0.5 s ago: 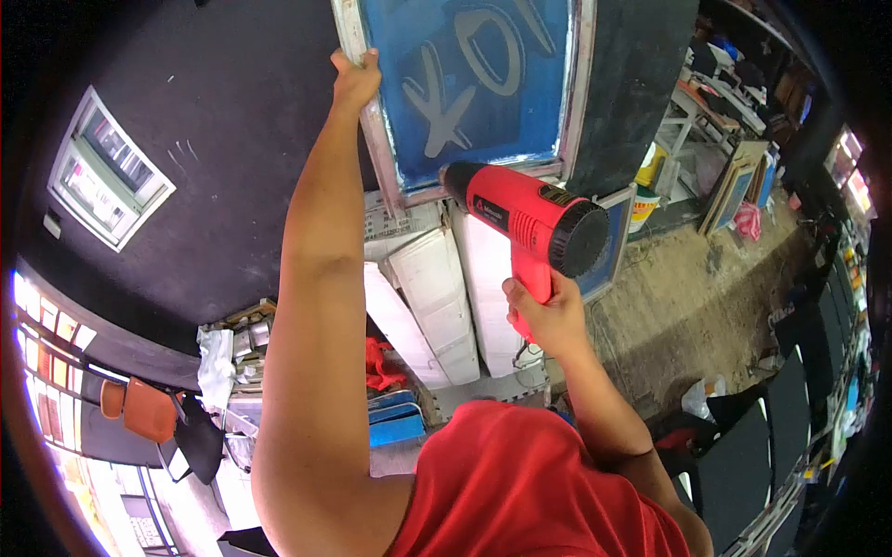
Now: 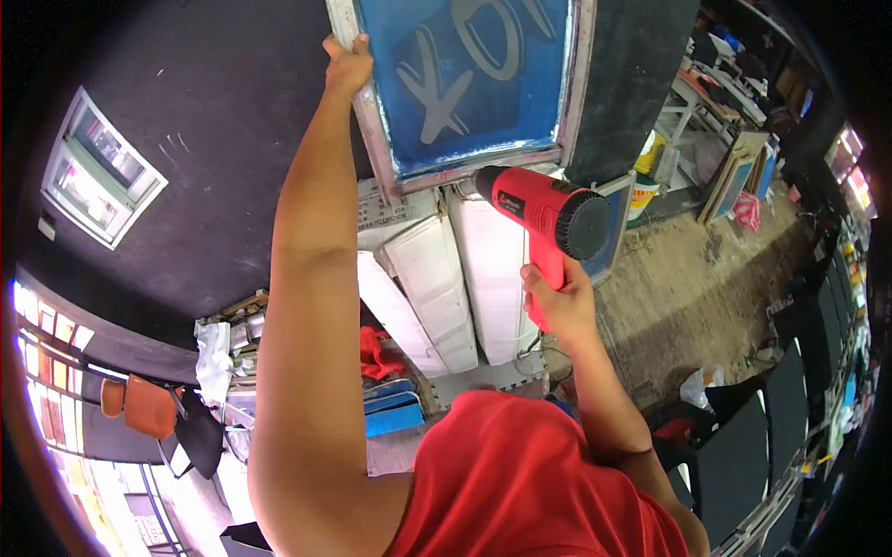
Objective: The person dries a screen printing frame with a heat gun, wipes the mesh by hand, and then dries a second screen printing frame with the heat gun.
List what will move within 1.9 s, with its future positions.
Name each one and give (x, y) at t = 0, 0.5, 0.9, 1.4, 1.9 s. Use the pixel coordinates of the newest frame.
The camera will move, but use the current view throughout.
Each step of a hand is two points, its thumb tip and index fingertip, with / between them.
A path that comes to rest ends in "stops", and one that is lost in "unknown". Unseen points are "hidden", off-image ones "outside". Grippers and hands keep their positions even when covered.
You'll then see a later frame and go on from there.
red heat gun: (544, 220) (620, 244) (699, 295) (724, 312) (744, 327)
blue screen printing frame with KOI lettering: (464, 67) (465, 64) (479, 47) (494, 43) (540, 32)
left hand: (366, 32)/(332, 36) (366, 12)/(348, 22) outside unknown
right hand: (523, 266)/(532, 262) (597, 288)/(600, 286) (671, 324)/(675, 321) unknown

